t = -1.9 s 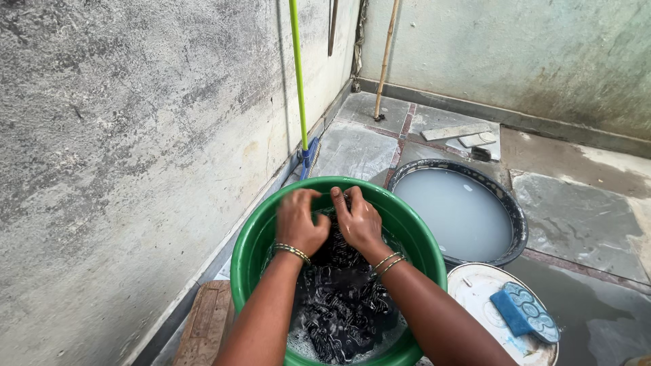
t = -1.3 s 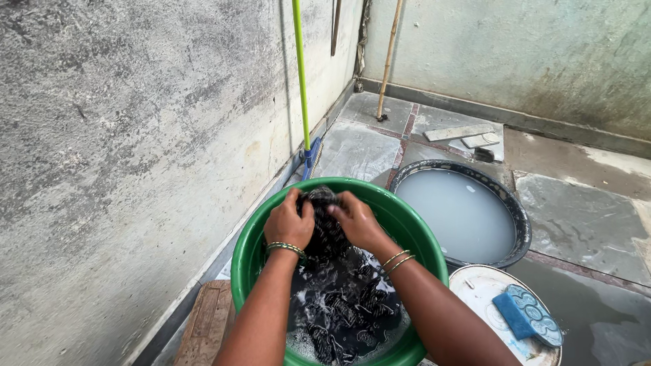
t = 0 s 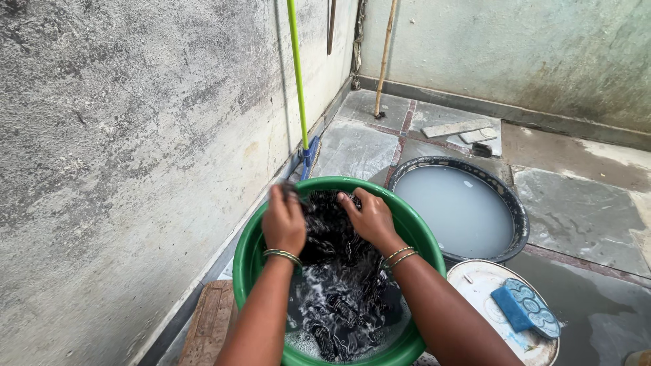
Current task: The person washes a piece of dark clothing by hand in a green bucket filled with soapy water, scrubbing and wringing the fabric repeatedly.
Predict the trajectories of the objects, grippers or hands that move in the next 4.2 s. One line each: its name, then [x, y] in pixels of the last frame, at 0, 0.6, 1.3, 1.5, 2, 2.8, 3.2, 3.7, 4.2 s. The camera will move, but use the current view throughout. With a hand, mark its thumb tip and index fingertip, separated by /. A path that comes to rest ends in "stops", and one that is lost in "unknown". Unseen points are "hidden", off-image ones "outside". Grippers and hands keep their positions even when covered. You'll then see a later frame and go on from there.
black patterned garment: [336, 266] [342, 302] [337, 284] [337, 281] [333, 271] [335, 256] [338, 263] [335, 265] [338, 299]
left hand: [291, 193]/[288, 191] [319, 264]/[315, 239] [312, 216]/[308, 196] [301, 202]/[295, 184] [290, 198]/[277, 184] [292, 194]/[277, 183] [323, 233]/[315, 200] [309, 218]/[306, 191] [320, 270]/[317, 247]
right hand: [339, 196]/[356, 201] [340, 268]/[331, 255] [327, 232]/[333, 207] [327, 241]/[340, 214] [362, 245]/[342, 222] [341, 201]/[344, 186] [344, 187]/[335, 193] [339, 224]/[341, 206] [341, 266]/[341, 256]

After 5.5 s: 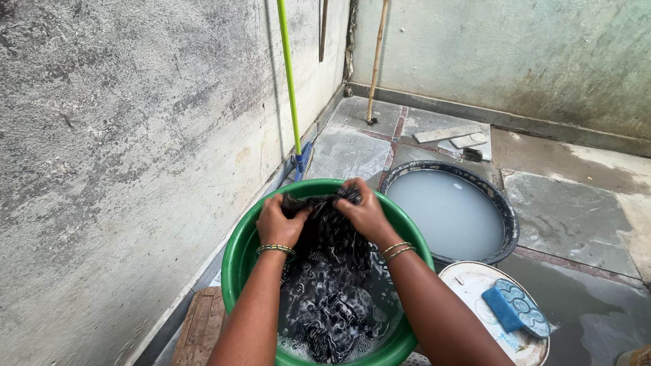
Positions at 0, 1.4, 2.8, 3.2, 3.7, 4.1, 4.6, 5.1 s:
black patterned garment: [331, 269] [330, 295] [329, 288] [328, 298] [330, 292] stops
left hand: [310, 209]/[288, 200] [337, 259]/[314, 215] [300, 204]/[307, 212] [310, 200]/[318, 212] [332, 209]/[325, 216] [335, 212]/[333, 221] [316, 204]/[319, 222] [321, 209]/[318, 225]
right hand: [337, 204]/[343, 189] [333, 229]/[321, 215] [316, 207]/[324, 212] [320, 202]/[322, 216] [326, 197]/[335, 209] [324, 196]/[338, 202] [327, 198]/[329, 209] [325, 196]/[333, 208]

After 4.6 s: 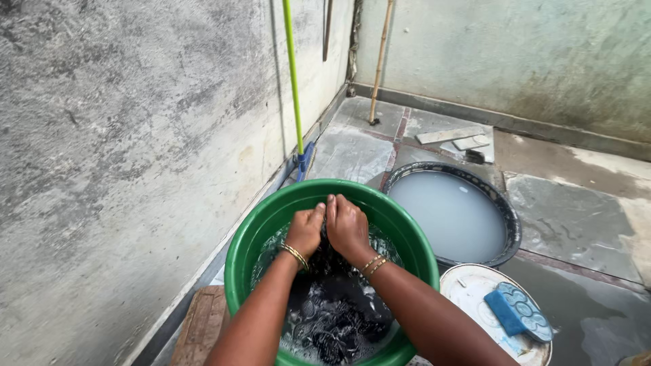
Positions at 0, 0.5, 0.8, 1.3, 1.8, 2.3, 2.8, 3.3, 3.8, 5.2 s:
left hand: [318, 203]/[321, 221] [322, 208]/[319, 224] [321, 204]/[322, 206] [303, 196]/[308, 216] [310, 197]/[318, 210] [321, 206]/[320, 219] [324, 201]/[321, 212] [306, 195]/[314, 216] [318, 200]/[322, 215] [309, 245]/[312, 217]
right hand: [328, 197]/[331, 208] [327, 195]/[335, 207] [324, 193]/[331, 202] [316, 202]/[314, 212] [320, 201]/[319, 211] [333, 189]/[338, 206] [338, 184]/[342, 199] [321, 199]/[320, 212] [321, 196]/[329, 211] [326, 232]/[328, 224]

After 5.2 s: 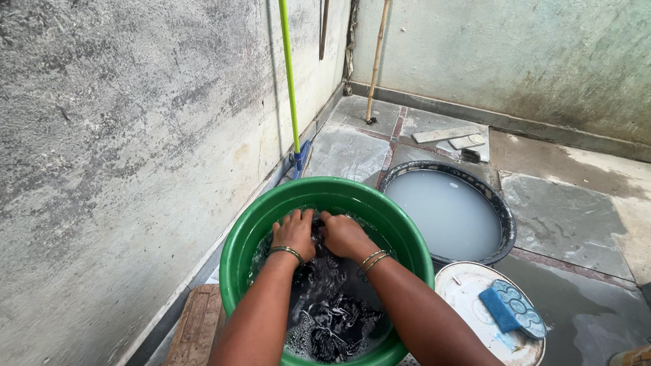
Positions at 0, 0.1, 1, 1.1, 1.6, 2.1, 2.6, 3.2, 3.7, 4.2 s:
black patterned garment: [328, 295] [328, 290] [330, 286] [331, 286] [331, 287] [329, 277] [324, 277] [332, 272] [332, 269] [327, 261]
left hand: [305, 244]/[309, 215] [307, 239]/[313, 213] [297, 228]/[293, 213] [297, 231]/[292, 213] [299, 236]/[294, 219] [306, 207]/[294, 205] [301, 204]/[289, 204] [306, 238]/[292, 224] [316, 219]/[312, 209] [277, 190]/[275, 188]
right hand: [323, 231]/[324, 222] [319, 228]/[319, 219] [334, 272]/[336, 243] [337, 267]/[338, 244] [334, 249]/[345, 239] [320, 251]/[343, 233] [348, 271]/[343, 240] [334, 220]/[337, 208] [326, 217]/[332, 204] [314, 239]/[325, 233]

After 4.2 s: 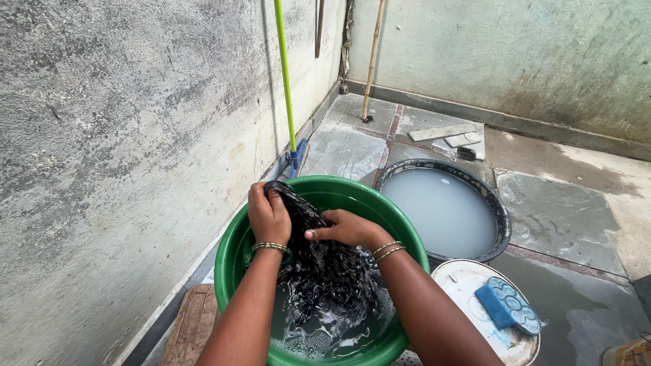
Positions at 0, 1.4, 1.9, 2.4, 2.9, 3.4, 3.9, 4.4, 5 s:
black patterned garment: [322, 259] [322, 245] [317, 237] [320, 244] [318, 252] [314, 257] [316, 248] [314, 242] [307, 263]
left hand: [272, 189]/[269, 187] [299, 205]/[296, 197] [283, 199]/[279, 193] [295, 216]/[293, 196] [296, 240]/[297, 231] [300, 258]/[299, 238] [319, 231]/[314, 207] [281, 190]/[275, 188] [287, 195]/[299, 216]
right hand: [309, 237]/[320, 231] [320, 216]/[323, 200] [336, 221]/[331, 201] [332, 214]/[330, 199] [321, 235]/[333, 221] [333, 248]/[331, 232] [325, 226]/[320, 204] [319, 223]/[332, 216] [310, 195]/[311, 205]

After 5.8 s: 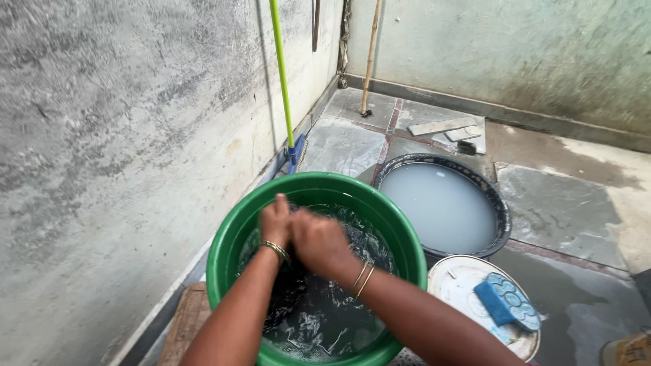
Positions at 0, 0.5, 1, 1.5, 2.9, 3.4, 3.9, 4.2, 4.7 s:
black patterned garment: [293, 280] [312, 259] [309, 257] [306, 260] [315, 291] [320, 266] [330, 273] [326, 265] [319, 253]
left hand: [284, 194]/[294, 210] [312, 197]/[298, 196] [290, 185]/[284, 189] [301, 206]/[287, 202] [296, 190]/[300, 198] [303, 182]/[309, 191] [307, 193]/[314, 205] [315, 186]/[322, 197] [297, 231]/[275, 229]
right hand: [296, 221]/[302, 228] [313, 195]/[320, 205] [304, 239]/[318, 210] [350, 280]/[352, 268] [308, 207]/[311, 208] [323, 208]/[329, 183] [317, 214]/[328, 199] [331, 182]/[332, 197] [348, 240]/[367, 243]

